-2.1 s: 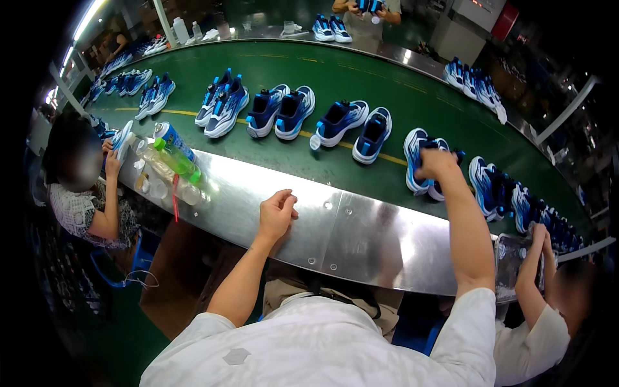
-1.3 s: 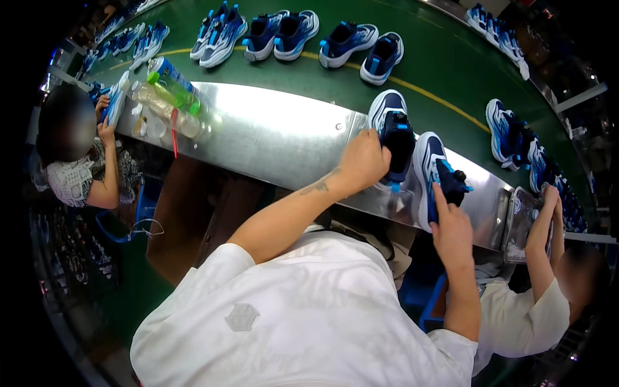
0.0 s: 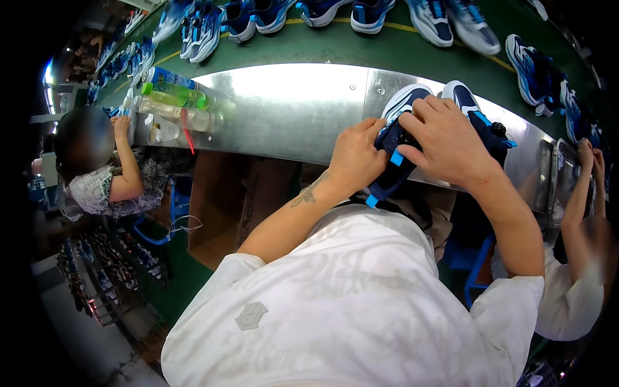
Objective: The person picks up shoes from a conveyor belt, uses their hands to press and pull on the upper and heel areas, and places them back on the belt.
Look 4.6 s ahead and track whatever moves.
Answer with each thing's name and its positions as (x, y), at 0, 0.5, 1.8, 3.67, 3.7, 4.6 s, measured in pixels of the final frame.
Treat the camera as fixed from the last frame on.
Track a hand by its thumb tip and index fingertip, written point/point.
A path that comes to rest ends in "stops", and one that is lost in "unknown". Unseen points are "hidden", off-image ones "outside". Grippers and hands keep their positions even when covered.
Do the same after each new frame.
navy and white dial-lace sneaker: (398, 143) (400, 141) (400, 134) (332, 94) stops
navy and white dial-lace sneaker: (479, 126) (479, 126) (479, 126) (428, 133) (427, 133) (438, 140)
left hand: (378, 143)/(387, 124) (380, 147)/(385, 122) (380, 147)/(380, 130) (415, 137)/(416, 116) (414, 137)/(416, 116) (422, 142)/(424, 117)
right hand: (391, 139)/(410, 126) (397, 144)/(414, 137) (394, 157)/(414, 132) (426, 131)/(445, 130) (424, 133)/(447, 132) (440, 142)/(453, 137)

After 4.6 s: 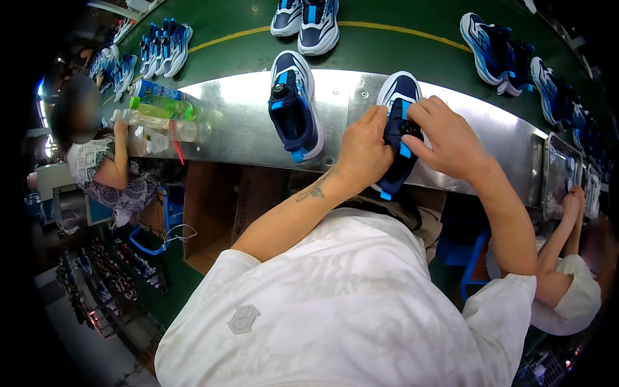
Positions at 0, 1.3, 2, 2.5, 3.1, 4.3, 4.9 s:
navy and white dial-lace sneaker: (294, 104) (294, 104) (294, 104) (326, 86) outside stops
navy and white dial-lace sneaker: (399, 133) (399, 130) (397, 120) (373, 74) outside stops
navy and white dial-lace sneaker: (483, 48) (483, 48) (483, 48) (483, 48) (483, 48) (406, 143) (410, 149)
left hand: (388, 137)/(388, 113) (387, 139)/(387, 115) (352, 114)/(346, 82) (308, 94)/(316, 87) (311, 104)/(318, 96) (392, 150)/(386, 137) (403, 150)/(394, 133)
right hand: (401, 134)/(416, 129) (392, 135)/(419, 142) (385, 183)/(371, 166) (348, 141)/(350, 103) (429, 23)/(428, 9) (439, 166)/(439, 114) (433, 148)/(419, 128)

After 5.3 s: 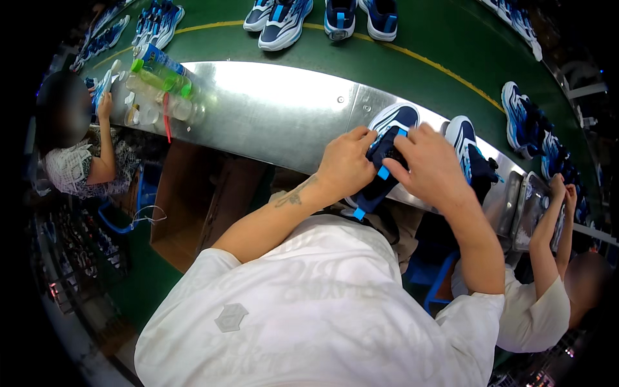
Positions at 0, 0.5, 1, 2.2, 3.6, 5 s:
navy and white dial-lace sneaker: (383, 158) (385, 158) (385, 158) (387, 156) (315, 105) (315, 105)
navy and white dial-lace sneaker: (472, 157) (472, 157) (472, 157) (472, 157) (415, 159) (407, 168)
left hand: (367, 155)/(376, 135) (367, 157)/(377, 135) (366, 159)/(376, 135) (367, 158)/(376, 137) (400, 174)/(422, 153) (392, 164)/(405, 139)
right hand: (388, 160)/(402, 149) (384, 162)/(399, 157) (389, 167)/(399, 154) (379, 147)/(401, 156) (400, 184)/(430, 144) (407, 171)/(422, 170)

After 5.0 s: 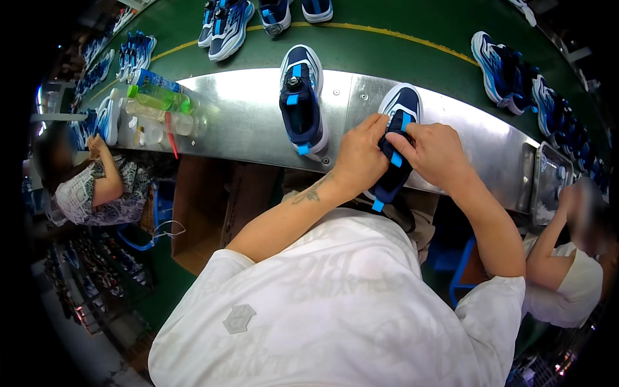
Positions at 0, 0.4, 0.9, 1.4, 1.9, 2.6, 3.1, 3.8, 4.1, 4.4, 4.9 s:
navy and white dial-lace sneaker: (302, 100) (302, 100) (302, 100) (302, 100) (305, 98) (353, 5) stops
navy and white dial-lace sneaker: (395, 145) (400, 146) (400, 144) (399, 147) (407, 136) outside (403, 12) stops
navy and white dial-lace sneaker: (491, 66) (491, 66) (491, 66) (491, 66) (491, 66) (491, 66) (480, 67) (409, 130) (405, 155) (410, 156) (410, 152)
navy and white dial-lace sneaker: (516, 82) (516, 82) (516, 82) (516, 82) (516, 82) (516, 82) (510, 82) (484, 154) (495, 151) stops
left hand: (383, 145)/(391, 118) (386, 144)/(393, 118) (386, 146)/(392, 121) (381, 148)/(390, 121) (287, 94)/(277, 69) (303, 101)/(309, 94) (314, 100)/(319, 93) (390, 140)/(381, 134) (384, 163)/(381, 148) (391, 161)/(391, 130) (386, 156)/(389, 128)
right hand: (399, 149)/(415, 146) (402, 148)/(415, 140) (401, 153)/(415, 145) (386, 139)/(410, 151) (370, 198)/(357, 154) (409, 36)/(408, 13) (489, 103)/(490, 80) (482, 193)/(487, 153) (413, 169)/(402, 134) (422, 159)/(407, 128) (404, 149)/(420, 144)

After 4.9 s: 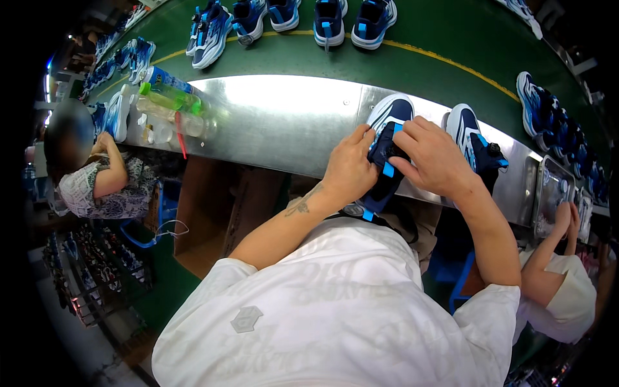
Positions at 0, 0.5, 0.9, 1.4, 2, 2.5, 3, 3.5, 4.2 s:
navy and white dial-lace sneaker: (386, 153) (387, 153) (386, 151) (388, 152) (385, 154) (389, 154) (389, 155) (389, 153) (313, 108)
left hand: (372, 161)/(375, 133) (372, 161)/(375, 132) (370, 161)/(374, 133) (373, 161)/(374, 133) (373, 158)/(375, 135) (378, 160)/(374, 137) (378, 162)/(375, 140) (372, 164)/(374, 138) (309, 115)/(301, 98)
right hand: (384, 151)/(402, 147) (389, 157)/(404, 145) (384, 160)/(401, 153) (393, 174)/(400, 141) (389, 158)/(391, 137) (389, 157)/(410, 149) (402, 164)/(399, 144) (382, 156)/(407, 162) (487, 169)/(476, 151)

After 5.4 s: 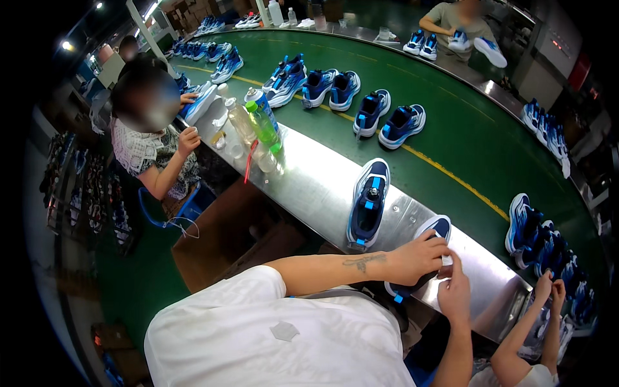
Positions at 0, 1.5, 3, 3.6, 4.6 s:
navy and white dial-lace sneaker: (368, 203) (368, 203) (368, 203) (368, 203) (399, 205)
navy and white dial-lace sneaker: (422, 256) (427, 262) (435, 269) (435, 273) (440, 219)
left hand: (425, 271)/(433, 266) (414, 261)/(421, 247) (417, 267)/(426, 254) (417, 273)/(427, 257) (372, 195)/(375, 190)
right hand: (442, 277)/(449, 250) (424, 264)/(438, 264) (428, 262)/(444, 269) (431, 288)/(443, 267) (402, 248)/(409, 236)

